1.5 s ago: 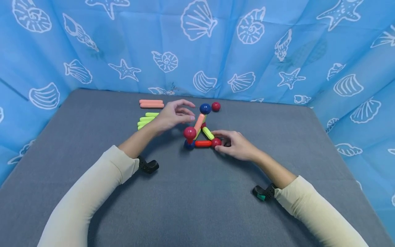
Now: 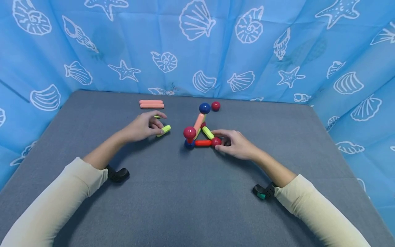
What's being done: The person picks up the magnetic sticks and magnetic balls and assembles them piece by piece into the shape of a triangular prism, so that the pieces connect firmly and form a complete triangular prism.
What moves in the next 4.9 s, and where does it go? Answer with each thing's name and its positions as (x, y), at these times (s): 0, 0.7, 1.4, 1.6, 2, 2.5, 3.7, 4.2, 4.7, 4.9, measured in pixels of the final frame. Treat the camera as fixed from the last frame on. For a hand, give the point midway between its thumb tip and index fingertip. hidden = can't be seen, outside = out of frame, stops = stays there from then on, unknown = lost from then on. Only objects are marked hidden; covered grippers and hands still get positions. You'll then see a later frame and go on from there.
short lime magnetic stick: (164, 130) (194, 116) (197, 117) (197, 117) (197, 117) (198, 117) (205, 118) stops
left hand: (168, 124) (195, 110) (194, 110) (197, 122) (197, 125) (195, 132) (192, 127) (192, 127) (156, 123) (148, 124)

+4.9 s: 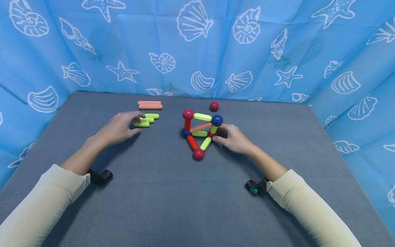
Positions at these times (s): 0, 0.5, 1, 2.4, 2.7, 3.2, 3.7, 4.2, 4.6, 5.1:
short lime magnetic stick: (141, 124) (149, 129) (189, 141) (199, 147) stops
red magnetic ball: (214, 106) (214, 106) (214, 106) (214, 106) (214, 106) (216, 105) (221, 100) (203, 138) (200, 138) (200, 138)
left hand: (147, 125) (156, 128) (195, 139) (190, 131) stops
right hand: (216, 134) (216, 134) (216, 134) (219, 123) (220, 104) (220, 102) (224, 99) (206, 137) (203, 139) (222, 114)

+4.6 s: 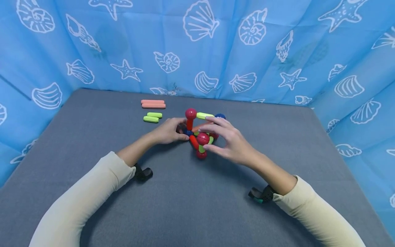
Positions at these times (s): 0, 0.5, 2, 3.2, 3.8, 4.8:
long pink magnetic stick: (154, 106) (154, 106) (154, 106) (151, 100) (181, 127) (196, 134)
left hand: (193, 132) (193, 131) (146, 103) (150, 93) (177, 113) (194, 117)
right hand: (207, 139) (226, 115) (217, 133) stops

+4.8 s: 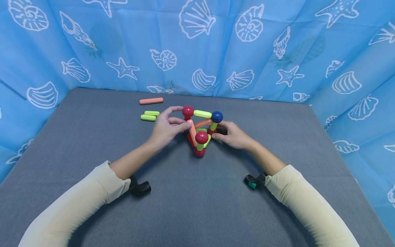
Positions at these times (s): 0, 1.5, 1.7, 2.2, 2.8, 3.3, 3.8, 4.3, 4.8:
short lime magnetic stick: (148, 117) (148, 117) (150, 119) (160, 114) (183, 125) (191, 127) (192, 126) stops
left hand: (191, 115) (149, 115) (151, 116) (160, 109) (180, 116) (189, 116) (189, 116) (192, 121) (186, 129)

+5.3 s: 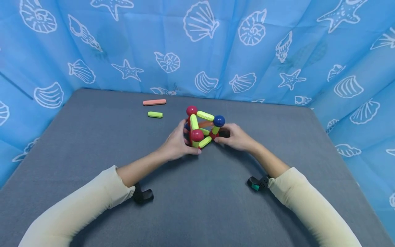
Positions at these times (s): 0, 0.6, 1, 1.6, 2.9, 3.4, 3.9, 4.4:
short lime magnetic stick: (196, 144) (188, 134) stops
red magnetic ball: (197, 135) (187, 124) stops
short lime magnetic stick: (194, 122) (196, 115) stops
long pink magnetic stick: (154, 102) (154, 102) (154, 102) (156, 102) (187, 127) (195, 137) (198, 137) (199, 133)
left hand: (198, 134) (194, 130) (177, 111) (152, 99) (177, 119) (187, 129) (191, 130) (192, 124)

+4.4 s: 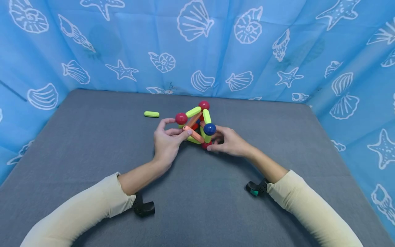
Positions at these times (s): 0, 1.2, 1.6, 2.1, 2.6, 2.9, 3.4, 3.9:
short lime magnetic stick: (152, 114) (152, 114) (152, 114) (156, 109) (192, 125) (194, 128) stops
left hand: (187, 124) (160, 106) (152, 111) (157, 104) (194, 119) (196, 123) (198, 129) (197, 128)

